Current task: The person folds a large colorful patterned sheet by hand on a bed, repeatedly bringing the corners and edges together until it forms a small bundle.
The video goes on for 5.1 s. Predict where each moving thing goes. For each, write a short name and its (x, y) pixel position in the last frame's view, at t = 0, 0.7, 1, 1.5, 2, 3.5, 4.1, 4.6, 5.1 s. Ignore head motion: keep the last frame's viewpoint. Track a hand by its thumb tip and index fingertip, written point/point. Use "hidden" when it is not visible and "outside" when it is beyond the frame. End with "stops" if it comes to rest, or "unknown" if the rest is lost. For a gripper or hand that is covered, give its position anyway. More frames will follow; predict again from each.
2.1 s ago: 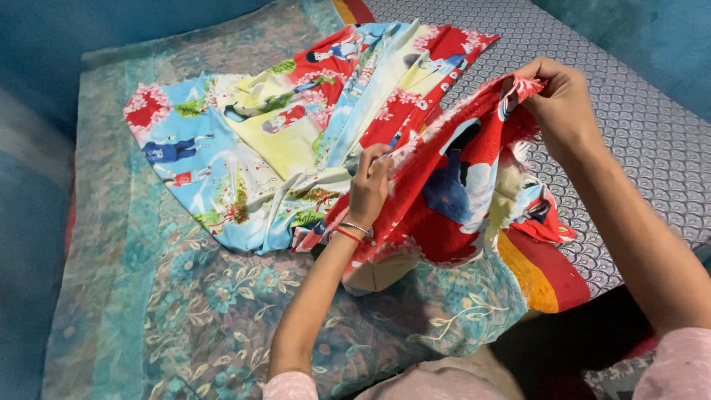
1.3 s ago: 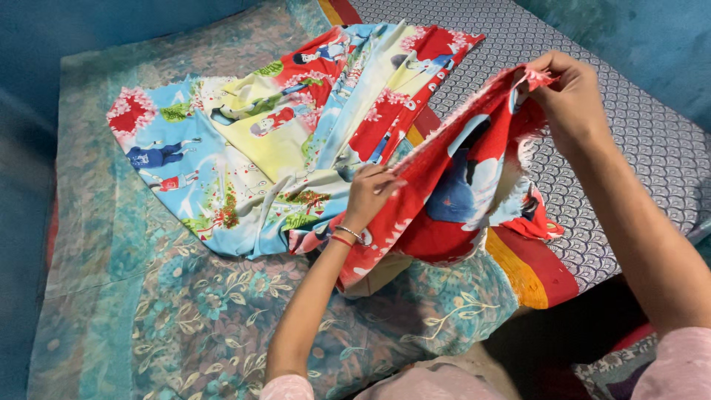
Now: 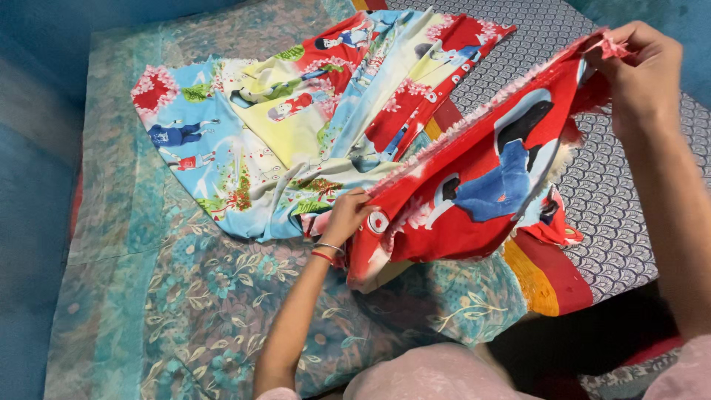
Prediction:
colorful cartoon-print sheet: (355, 167) (357, 170) (328, 162) (335, 170) (337, 170) (364, 132) (380, 150) (398, 156) (399, 165)
left hand: (378, 208)/(367, 204) (355, 210)/(350, 200) (374, 201)/(368, 166) (401, 186)/(397, 154) (379, 215)/(369, 200) (325, 131)/(329, 122) (381, 189)/(379, 186) (358, 189)/(354, 190) (178, 197)/(186, 197)
right hand: (593, 54)/(598, 57) (626, 37)/(632, 47) (522, 102)/(521, 101) (408, 196)/(410, 190) (428, 170)/(434, 173) (519, 48)/(517, 53) (575, 5)/(573, 14) (516, 42)/(516, 48) (506, 47)/(503, 53)

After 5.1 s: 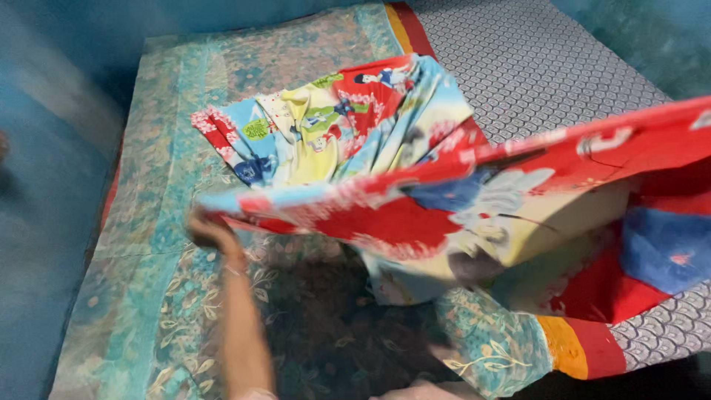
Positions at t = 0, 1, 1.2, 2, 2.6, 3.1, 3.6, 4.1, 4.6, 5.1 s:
colorful cartoon-print sheet: (428, 200) (293, 220) (306, 223) (323, 225) (329, 225) (357, 240) (335, 243) (347, 246) (348, 252) (348, 259)
left hand: (198, 207)/(206, 206) (447, 183)/(453, 154) (476, 188)/(475, 171) (450, 189)/(444, 178) (425, 187)/(426, 185) (385, 183)/(384, 180) (383, 193)/(389, 198) (384, 184)/(391, 173) (394, 210)/(407, 201) (405, 228)/(408, 217)
right hand: (561, 95)/(557, 99) (499, 159)/(498, 162) (496, 163)/(507, 172) (546, 136)/(543, 135) (556, 140)/(552, 138) (562, 134)/(559, 134) (550, 144)/(549, 146) (553, 149)/(556, 154) (561, 149)/(559, 150) (565, 146)/(565, 145)

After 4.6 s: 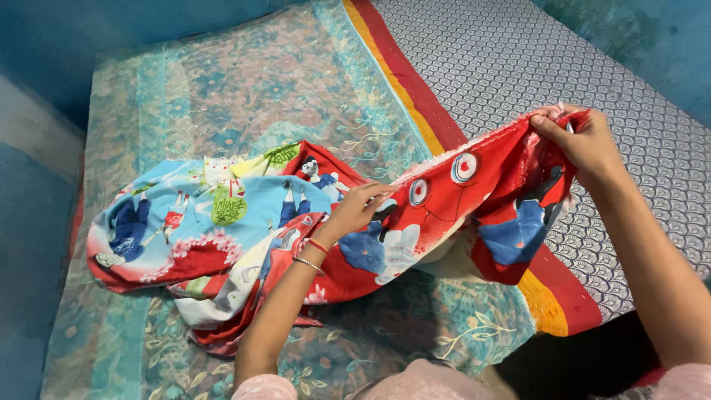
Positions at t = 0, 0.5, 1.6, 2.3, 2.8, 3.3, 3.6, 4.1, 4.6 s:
colorful cartoon-print sheet: (344, 244) (346, 251) (355, 259) (356, 253) (346, 243) (347, 247) (354, 253) stops
left hand: (384, 198)/(396, 188) (398, 214)/(399, 203) (381, 230)/(379, 220) (375, 219)/(366, 210) (351, 213)/(339, 210) (348, 225)/(341, 213) (366, 237)/(381, 219) (382, 233)/(379, 227) (364, 241)/(362, 233)
right hand: (537, 122)/(535, 123) (540, 119)/(540, 118) (566, 114)/(563, 112) (572, 114)/(575, 115) (573, 117)/(573, 118) (577, 121)/(576, 122) (584, 123)/(583, 123) (589, 122)/(588, 121) (586, 126)/(590, 128)

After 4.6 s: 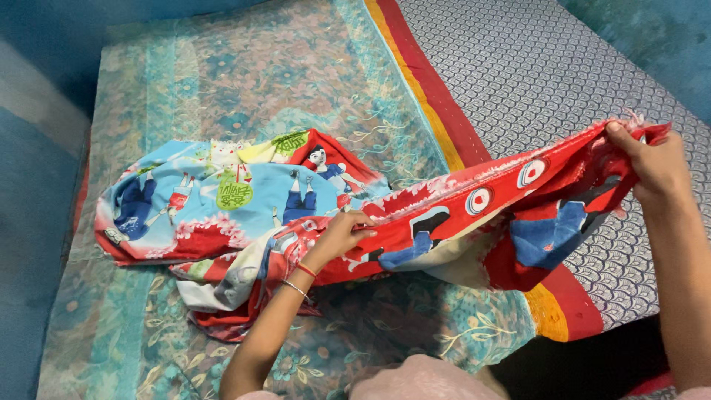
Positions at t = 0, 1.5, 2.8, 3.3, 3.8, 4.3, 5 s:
colorful cartoon-print sheet: (364, 247) (299, 225) (315, 225) (317, 224) (321, 226) (319, 226) (344, 231)
left hand: (374, 232)/(372, 224) (382, 216)/(377, 195) (398, 209)/(395, 197) (386, 204)/(387, 197) (378, 203)/(375, 196) (373, 221)/(374, 208) (347, 220)/(341, 214)
right hand: (613, 129)/(617, 131) (437, 183)/(435, 182) (463, 169)/(459, 166) (467, 168)/(464, 164) (469, 166)/(465, 163) (475, 167)/(472, 163) (478, 165)/(475, 163)

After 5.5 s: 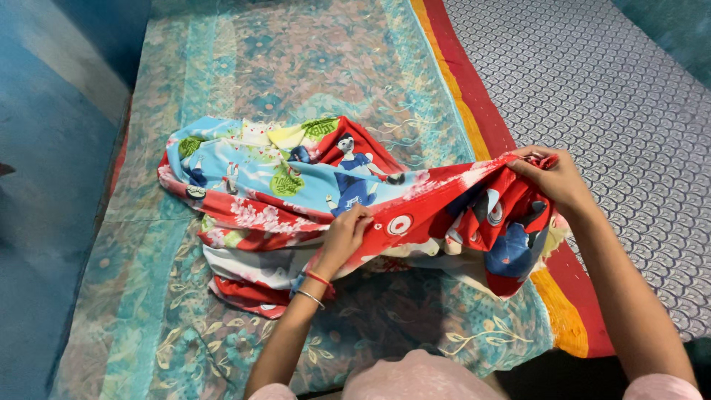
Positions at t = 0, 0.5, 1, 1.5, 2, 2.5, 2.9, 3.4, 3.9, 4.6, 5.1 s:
colorful cartoon-print sheet: (372, 222) (359, 219) (334, 217) (331, 210) (354, 206) (354, 205) (352, 196) (359, 201) (372, 201) (380, 204) (346, 195)
left hand: (369, 218)/(366, 215) (354, 211)/(351, 208) (401, 191)/(400, 184) (383, 194)/(383, 178) (350, 188)/(348, 176) (337, 211)/(342, 200) (377, 224)/(373, 212) (329, 203)/(328, 201) (348, 221)/(352, 215) (377, 186)/(375, 183) (408, 170)/(410, 155)
right hand: (511, 164)/(507, 162) (513, 163)/(511, 163) (445, 172)/(443, 162) (428, 178)/(428, 180) (444, 157)/(441, 160) (459, 141)/(458, 145) (457, 137)/(454, 141) (481, 131)/(478, 134) (520, 120)/(518, 123) (504, 122)/(505, 134) (421, 167)/(422, 172)

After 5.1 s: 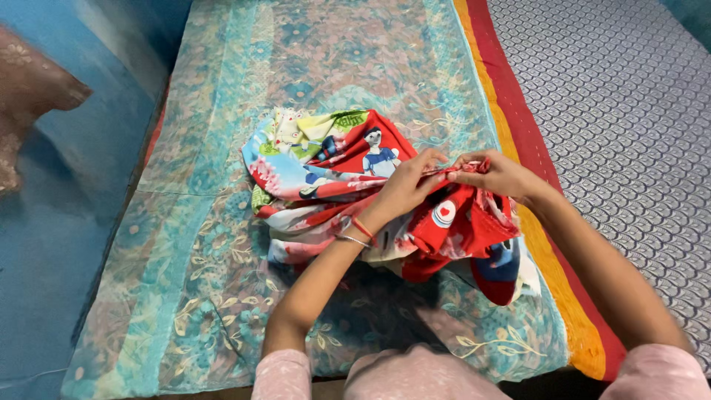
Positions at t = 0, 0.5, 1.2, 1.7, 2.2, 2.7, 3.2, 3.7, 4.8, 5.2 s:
colorful cartoon-print sheet: (372, 194) (385, 208) (385, 220) (375, 203) (398, 206) (398, 209) (398, 206) (404, 199) (401, 204) (404, 206)
left hand: (439, 176)/(443, 162) (332, 202)/(333, 182) (412, 198)/(419, 181) (449, 198)/(454, 188) (375, 169)/(384, 154) (271, 173)/(270, 166) (374, 211)/(373, 195) (397, 216)/(403, 206) (366, 216)/(365, 213) (360, 200)/(359, 193)
right hand: (452, 175)/(452, 180) (489, 169)/(489, 173) (466, 203)/(464, 204) (466, 197)/(464, 196) (479, 174)/(479, 177) (503, 158)/(504, 162) (484, 162)/(483, 166) (492, 160)/(492, 163) (505, 156)/(507, 159) (508, 149)/(508, 154)

